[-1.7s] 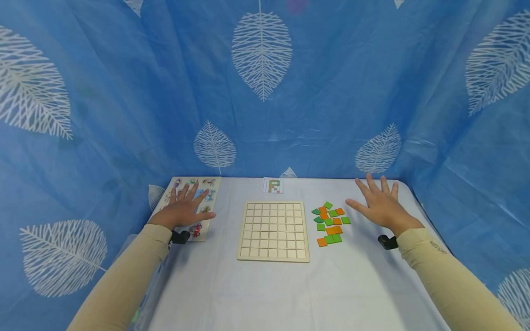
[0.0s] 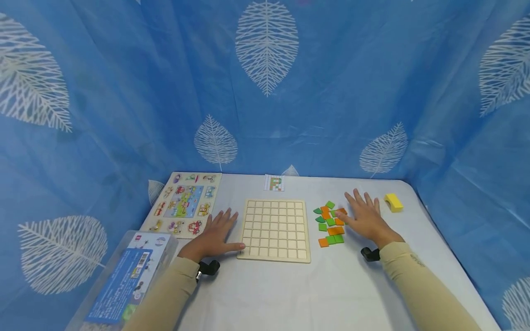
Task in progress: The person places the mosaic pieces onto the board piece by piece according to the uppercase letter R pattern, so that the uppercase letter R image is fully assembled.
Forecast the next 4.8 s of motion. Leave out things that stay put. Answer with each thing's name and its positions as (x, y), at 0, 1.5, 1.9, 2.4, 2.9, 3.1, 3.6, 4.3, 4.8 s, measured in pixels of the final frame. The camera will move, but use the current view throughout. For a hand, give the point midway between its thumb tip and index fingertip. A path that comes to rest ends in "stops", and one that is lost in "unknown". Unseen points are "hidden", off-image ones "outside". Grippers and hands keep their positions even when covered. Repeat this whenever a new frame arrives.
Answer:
orange square mosaic tile: (341, 211) hidden (340, 212) (340, 212) (340, 213) (341, 213) (339, 210) (328, 208) (311, 208)
left hand: (242, 230) (251, 244) stops
right hand: (344, 205) (342, 212) (341, 212) (342, 212) (343, 212) (344, 212) (342, 211) (329, 209) (313, 209)

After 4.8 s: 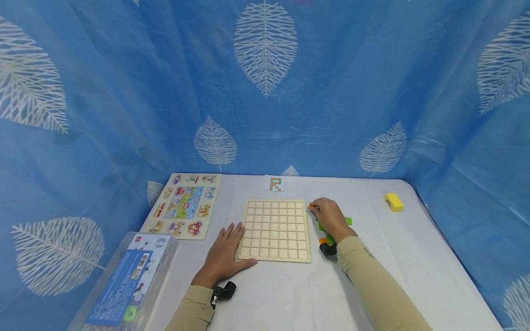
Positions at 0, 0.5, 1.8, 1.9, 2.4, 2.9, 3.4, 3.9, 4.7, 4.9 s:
orange square mosaic tile: (311, 208) (292, 206) (265, 212) stops
right hand: (313, 209) (293, 211) (265, 214) stops

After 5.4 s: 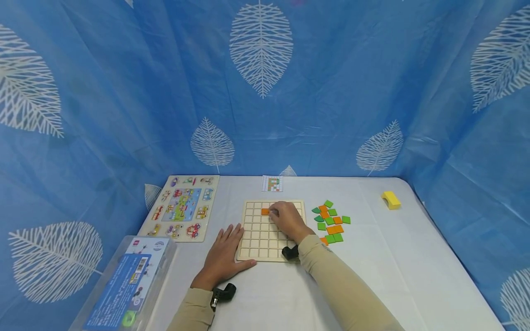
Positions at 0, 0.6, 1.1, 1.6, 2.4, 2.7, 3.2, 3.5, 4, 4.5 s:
right hand: (271, 213) (285, 210) (294, 207) (303, 203) (319, 198) (324, 199) (329, 201) stops

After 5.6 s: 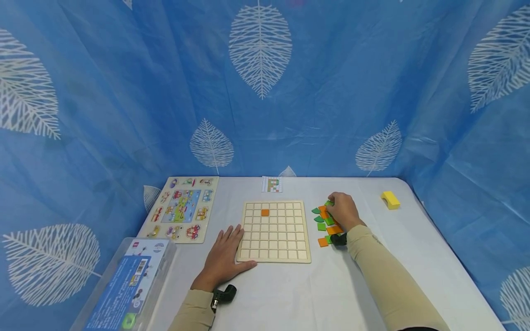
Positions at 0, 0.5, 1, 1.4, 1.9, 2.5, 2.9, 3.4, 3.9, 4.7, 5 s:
green square mosaic tile: (329, 203) (326, 203) (317, 203) (307, 205) (294, 207) (280, 211) (276, 212) stops
right hand: (330, 204) (328, 202) (319, 203) (308, 205) (294, 206) (281, 210) (277, 211) (274, 212) (274, 215) (278, 213) (282, 212)

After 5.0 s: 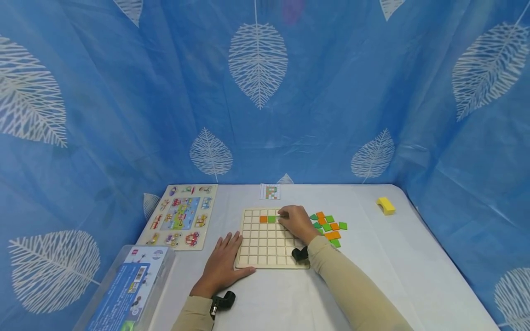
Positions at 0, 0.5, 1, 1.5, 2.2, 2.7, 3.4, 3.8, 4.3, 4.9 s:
right hand: (280, 218) (294, 213) (320, 207) (332, 208) (335, 213) (335, 215) (332, 216) (327, 215) (324, 214) (323, 214)

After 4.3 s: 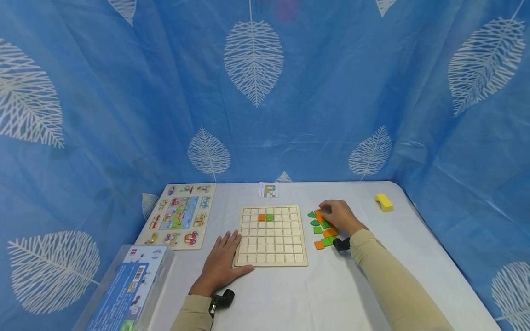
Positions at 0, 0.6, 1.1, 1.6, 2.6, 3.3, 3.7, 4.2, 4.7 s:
orange square mosaic tile: (319, 212) (319, 213) (319, 213) (319, 212) (318, 211) (318, 209) (316, 209) (312, 209) (304, 209)
right hand: (322, 212) (321, 212) (320, 212) (321, 212) (320, 212) (319, 211) (318, 210) (313, 209) (305, 211)

